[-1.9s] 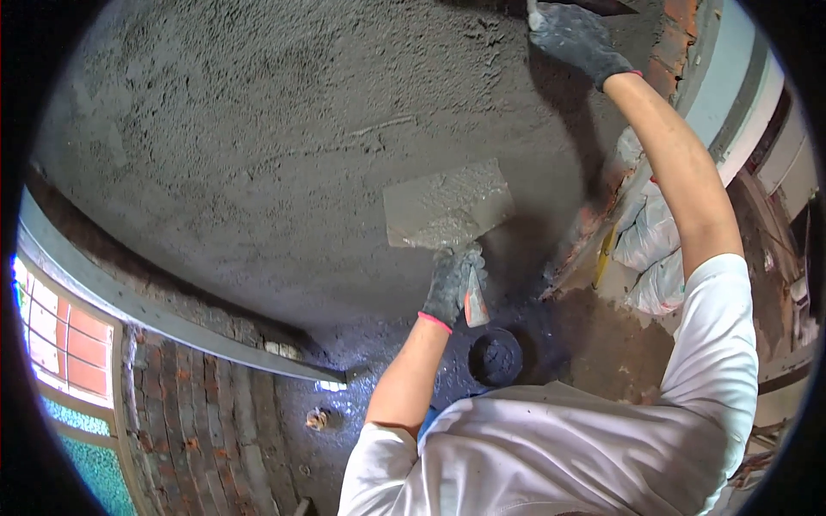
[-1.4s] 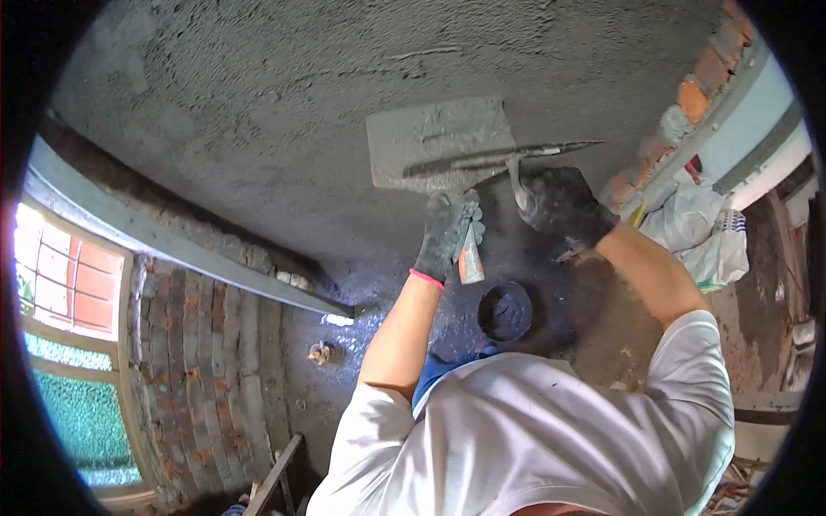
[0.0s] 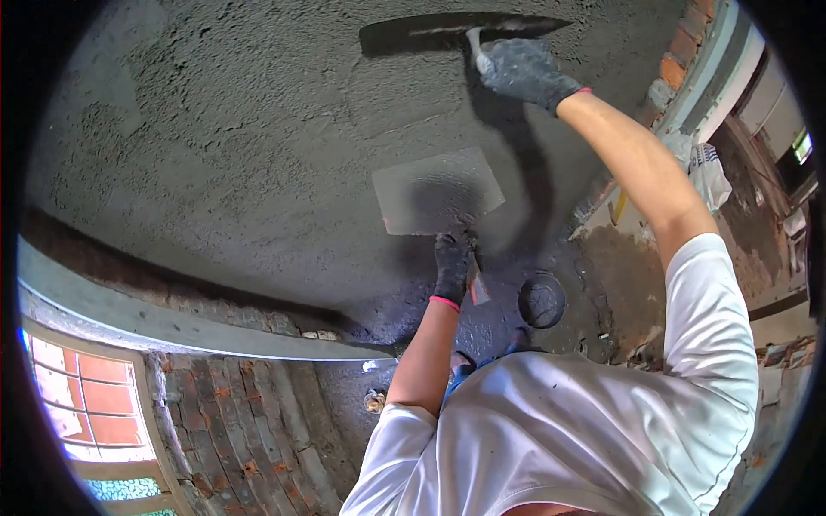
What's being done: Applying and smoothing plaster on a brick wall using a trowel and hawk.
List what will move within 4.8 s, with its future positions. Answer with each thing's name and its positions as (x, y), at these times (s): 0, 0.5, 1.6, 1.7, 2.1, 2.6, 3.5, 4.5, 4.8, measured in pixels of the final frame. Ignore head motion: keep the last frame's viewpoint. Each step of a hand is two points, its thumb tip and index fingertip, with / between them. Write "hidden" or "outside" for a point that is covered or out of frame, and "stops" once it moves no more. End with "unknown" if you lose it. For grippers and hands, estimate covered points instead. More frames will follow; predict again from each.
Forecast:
steel plastering trowel: (465, 32) (488, 94) (524, 180) (549, 207) (583, 325) (556, 290) (551, 301) (539, 316) (565, 297)
plastering hawk board: (438, 192) (466, 191) (408, 222) (403, 256) (457, 349) (500, 346) (509, 340) (505, 340) (508, 329)
left hand: (469, 233)/(468, 230) (502, 225)/(500, 221) (434, 284)/(438, 278) (429, 301)/(428, 299) (454, 375)/(450, 377) (479, 368)/(478, 361) (487, 357)/(484, 355) stops
right hand: (494, 65)/(482, 36) (514, 119)/(505, 103) (538, 235)/(542, 229) (554, 256)/(558, 251) (579, 339)/(578, 332) (557, 299)/(554, 295) (543, 317)/(542, 315) (534, 330)/(537, 327) (563, 317)/(568, 311)

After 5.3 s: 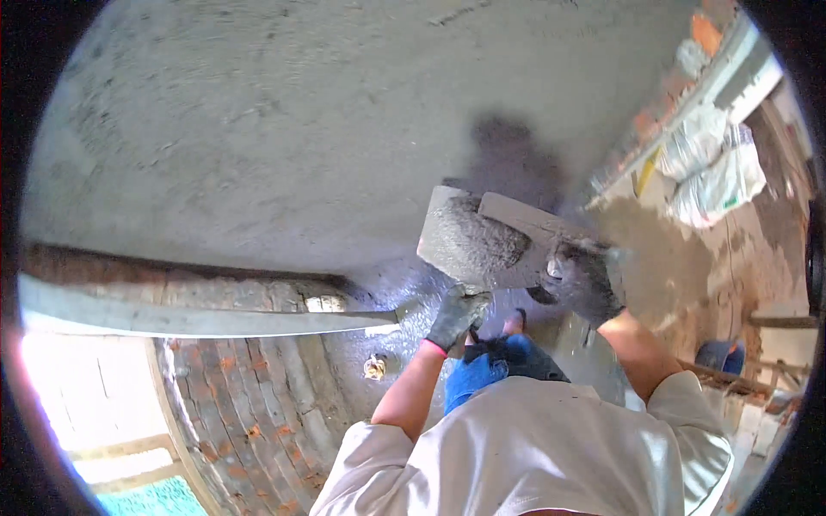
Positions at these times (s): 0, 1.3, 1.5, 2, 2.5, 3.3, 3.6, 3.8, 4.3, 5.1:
steel plastering trowel: (545, 235) (305, 109) (262, 81) (327, 150) (436, 79) (461, 195) (424, 150) (455, 135) (520, 33) (489, 79)
plastering hawk board: (475, 240) (325, 201) (320, 200) (308, 236) (366, 202) (387, 165) (395, 184) (406, 165) (524, 187) (439, 191)
left hand: (485, 299)/(486, 297) (357, 243)/(358, 244) (349, 245)/(351, 241) (336, 273)/(337, 277) (398, 252)/(394, 250) (423, 226)/(425, 216) (445, 241)/(442, 235) (448, 225)/(445, 217) (523, 239)/(525, 237) (469, 250)/(467, 247)
right hand: (546, 274)/(556, 260) (332, 137)/(337, 125) (297, 105)/(306, 97) (339, 176)/(346, 167) (448, 122)/(443, 104) (485, 221)/(471, 192) (424, 199)/(420, 178) (470, 195)/(464, 176) (543, 64)/(537, 47) (503, 81)/(497, 63)

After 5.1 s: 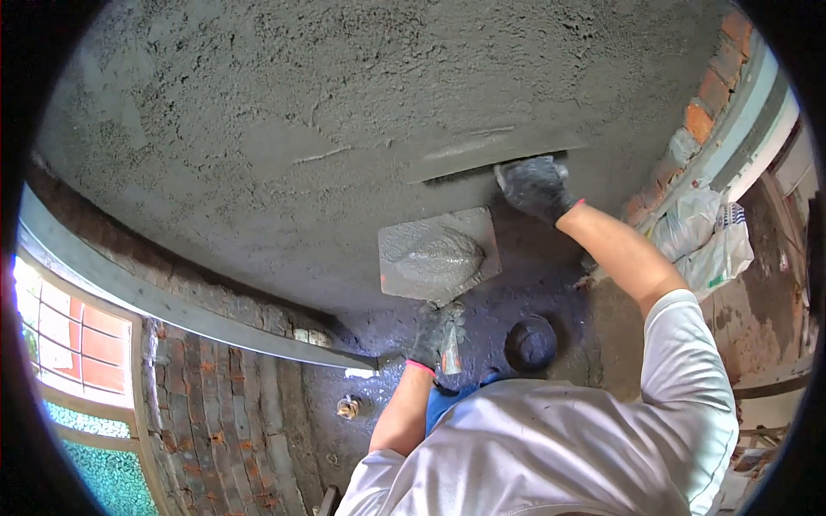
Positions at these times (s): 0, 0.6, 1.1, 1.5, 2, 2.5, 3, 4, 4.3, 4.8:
steel plastering trowel: (497, 165) (427, 25) (430, 216) (385, 238) (333, 191) (249, 131) (287, 172) (298, 261) (281, 240) (237, 173)
plastering hawk board: (439, 254) (449, 236) (386, 245) (376, 268) (321, 233) (300, 256) (290, 262) (297, 263) (258, 246) (260, 263)
left hand: (456, 310)/(455, 307) (463, 283)/(468, 285) (427, 291)/(423, 289) (411, 311)/(407, 304) (336, 308)/(334, 298) (314, 304)/(318, 302) (307, 305)/(310, 305) (322, 320)/(322, 317) (282, 302)/(283, 304) (273, 309)/(274, 307)
right hand: (508, 168)/(506, 151) (466, 46)/(467, 36) (454, 257)/(453, 245) (423, 264)/(417, 248) (364, 221)/(357, 199) (270, 151)/(268, 131) (301, 189)/(308, 170) (316, 280)/(302, 258) (303, 267)/(298, 240) (248, 197)/(247, 181)

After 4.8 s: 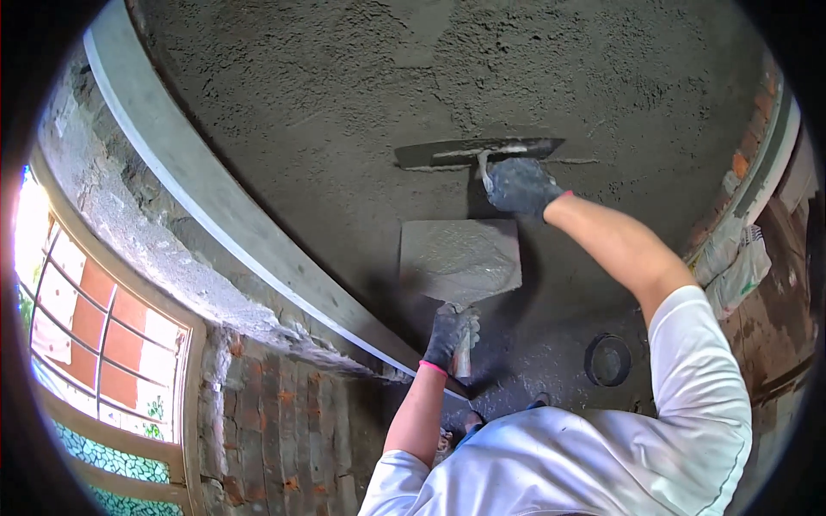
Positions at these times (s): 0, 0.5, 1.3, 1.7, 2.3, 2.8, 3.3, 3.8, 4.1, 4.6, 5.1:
steel plastering trowel: (478, 154) (472, 38) (543, 85) (489, 154) (523, 181) (575, 252) (570, 227) (523, 155) (520, 97) (519, 218) (492, 205)
plastering hawk board: (460, 259) (440, 252) (448, 265) (441, 271) (468, 283) (500, 236) (513, 239) (501, 263) (495, 254) (474, 257) (471, 255)
left hand: (475, 310)/(472, 308) (461, 303)/(459, 302) (468, 315)/(465, 315) (461, 321)/(461, 322) (491, 325)/(489, 326) (533, 293)/(532, 294) (521, 305)/(519, 300) (515, 309)/(513, 307) (516, 301)/(513, 298) (510, 292)/(507, 295) (495, 298)/(493, 300)
right hand: (493, 180)/(485, 165) (509, 69)/(497, 52) (547, 127)/(553, 114) (507, 178)/(501, 161) (528, 211)/(529, 192) (595, 268)/(590, 254) (586, 253)/(582, 238) (541, 185)/(539, 170) (550, 120)/(546, 97) (544, 241)/(533, 219) (525, 248)/(518, 234)

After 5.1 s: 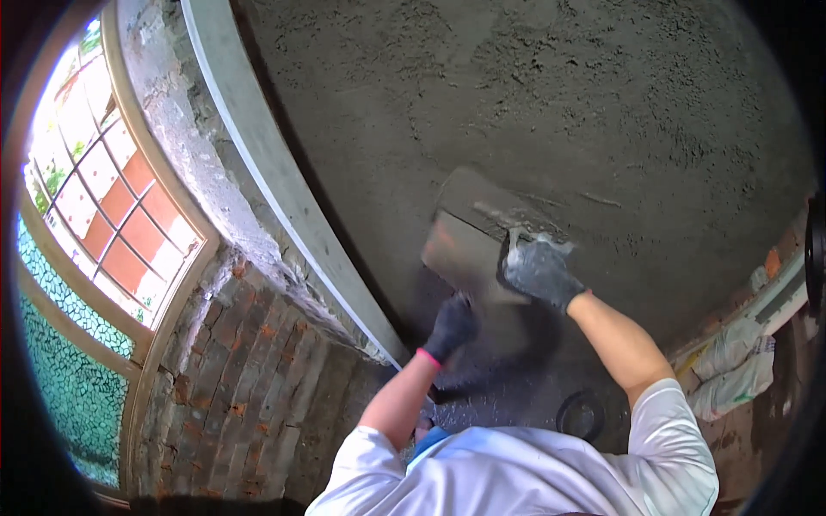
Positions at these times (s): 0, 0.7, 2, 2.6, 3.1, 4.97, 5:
steel plastering trowel: (503, 217) (450, 144) (595, 87) (604, 390) (605, 448) (597, 423) (599, 421)
plastering hawk board: (471, 258) (434, 245) (440, 270) (523, 364) (518, 436) (535, 443) (535, 443)
left hand: (480, 306)/(477, 308) (434, 294)/(434, 296) (446, 321)/(444, 320) (514, 401)/(511, 403) (502, 446)/(500, 441) (514, 447)/(512, 446) (515, 447)/(512, 446)
right hand: (522, 268)/(520, 252) (454, 176)/(458, 158) (579, 126)/(583, 106) (586, 416)/(589, 412) (604, 455)/(604, 445) (586, 430)/(590, 428) (589, 427)/(593, 424)

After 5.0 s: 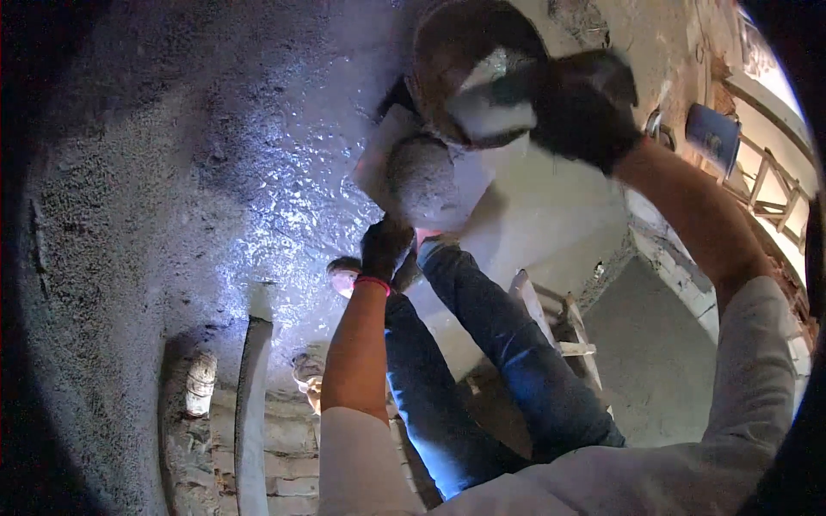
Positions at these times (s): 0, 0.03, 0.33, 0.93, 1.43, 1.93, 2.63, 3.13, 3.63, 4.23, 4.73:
steel plastering trowel: (542, 88) (543, 75) (520, 95) (572, 224) (723, 501) hidden hidden hidden hidden hidden hidden
plastering hawk board: (423, 172) (423, 171) (422, 171) (415, 202) (512, 465) hidden hidden hidden hidden hidden hidden
left hand: (405, 230)/(398, 229) (406, 229)/(399, 228) (406, 228)/(397, 226) (386, 267)/(375, 267) (479, 500)/(471, 485) unknown
right hand: (530, 133)/(534, 112) (526, 112)/(530, 93) (477, 120)/(473, 89) (565, 278)/(577, 245) outside/(698, 509) unknown

